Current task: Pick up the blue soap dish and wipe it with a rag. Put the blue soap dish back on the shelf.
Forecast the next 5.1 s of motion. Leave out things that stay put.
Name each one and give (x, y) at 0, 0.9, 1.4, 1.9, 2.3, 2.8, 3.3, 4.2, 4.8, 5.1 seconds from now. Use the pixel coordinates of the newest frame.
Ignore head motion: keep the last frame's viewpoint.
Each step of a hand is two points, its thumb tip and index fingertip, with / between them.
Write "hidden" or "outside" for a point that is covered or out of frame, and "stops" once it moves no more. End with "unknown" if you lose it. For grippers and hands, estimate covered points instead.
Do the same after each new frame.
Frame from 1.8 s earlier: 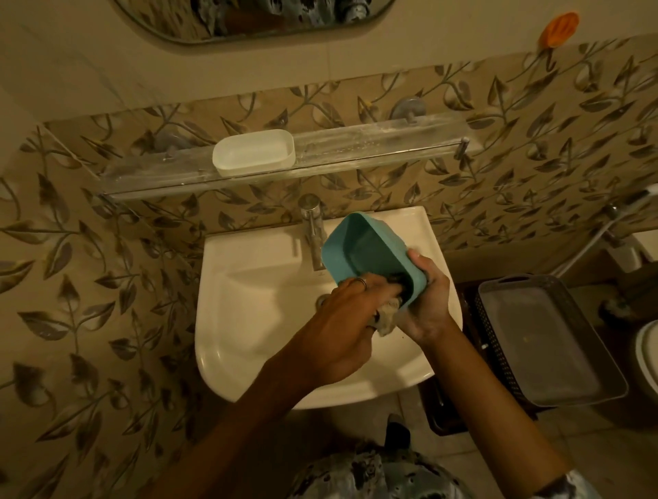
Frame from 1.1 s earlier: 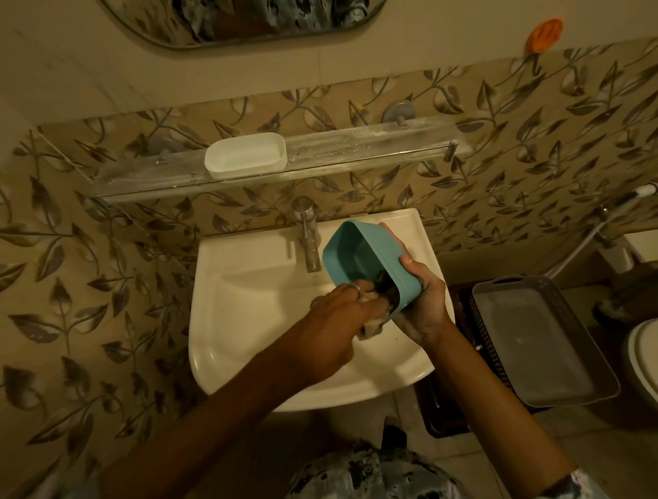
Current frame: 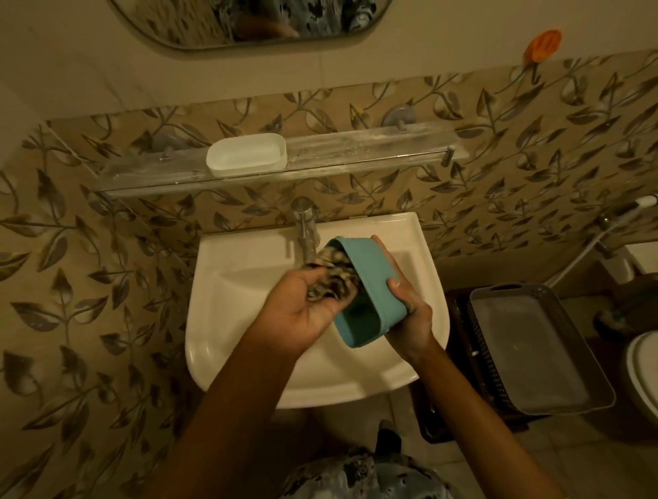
blue soap dish: (370, 291) (370, 324) (374, 299) (376, 293) (379, 276) (411, 259) (417, 266) (346, 164) (325, 121) (326, 131)
checkered rag: (333, 278) (381, 340) (399, 328) (353, 278) (383, 296) (268, 256) (279, 236) (282, 231) stops
left hand: (335, 271)/(344, 258) (355, 347)/(387, 330) (389, 340)/(399, 322) (353, 268)/(352, 261) (369, 304)/(401, 287) (257, 259)/(267, 244) (281, 247)/(274, 249) (315, 188)/(284, 156) (299, 134)/(278, 104) (300, 146)/(279, 117)
right hand: (382, 273)/(368, 244) (394, 309)/(355, 302) (402, 294)/(373, 279) (395, 277)/(370, 261) (403, 262)/(376, 256) (439, 254)/(411, 245) (448, 262)/(417, 249) (369, 185)/(393, 148) (349, 134)/(358, 105) (348, 146)/(355, 119)

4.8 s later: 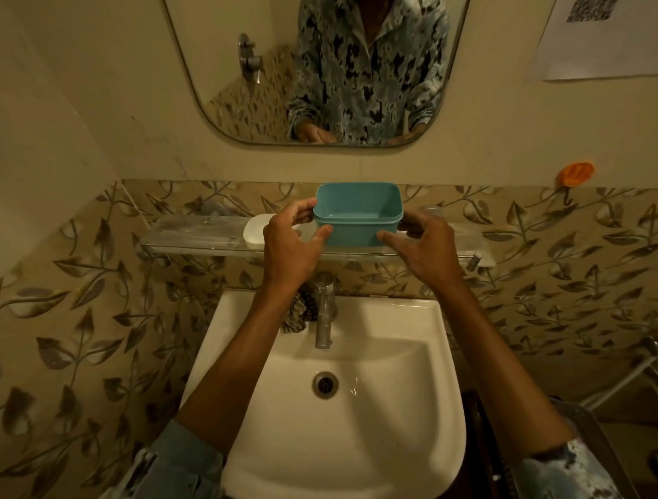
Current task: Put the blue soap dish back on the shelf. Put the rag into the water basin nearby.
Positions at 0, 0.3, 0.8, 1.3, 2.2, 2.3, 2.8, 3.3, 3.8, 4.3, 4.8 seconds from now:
checkered rag: (300, 310) (300, 310) (300, 310) (302, 302) (310, 361) (318, 369) (328, 385) (357, 367) (327, 405) (401, 406) (592, 494)
left hand: (331, 225)/(316, 197) (331, 234)/(316, 206) (288, 264)/(291, 261) (311, 320)/(286, 292) (296, 376)/(307, 354) (306, 379)/(318, 358) (307, 358)/(310, 350) (341, 414)/(345, 370) (321, 375)/(328, 369) (374, 374)/(380, 373) (564, 423)/(556, 427)
right hand: (378, 231)/(390, 205) (376, 240)/(386, 216) (387, 259)/(402, 237) (376, 318)/(380, 307) (337, 346)/(322, 351) (333, 347)/(321, 354) (342, 342)/(351, 364) (362, 333)/(353, 340) (344, 377)/(339, 363) (447, 380)/(446, 395) (657, 466)/(649, 466)

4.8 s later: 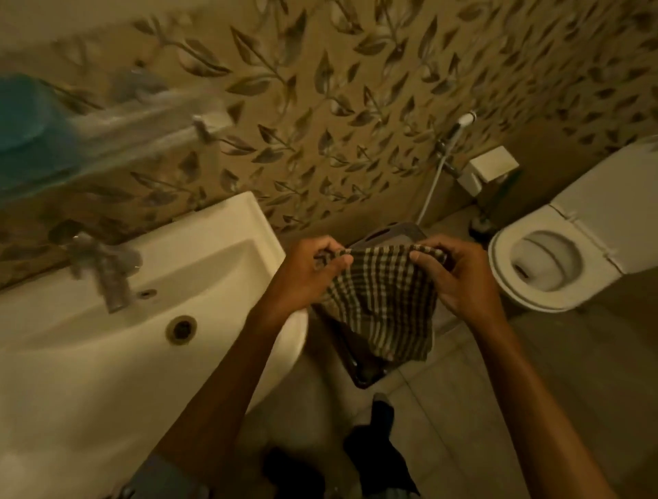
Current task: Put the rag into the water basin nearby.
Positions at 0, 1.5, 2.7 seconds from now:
checkered rag: (382, 298) (405, 255) (405, 287)
left hand: (349, 255)/(346, 262) (405, 290)/(406, 286) (417, 336)/(414, 322)
right hand: (413, 252)/(408, 256) (436, 265)/(436, 267) (432, 321)/(434, 312)

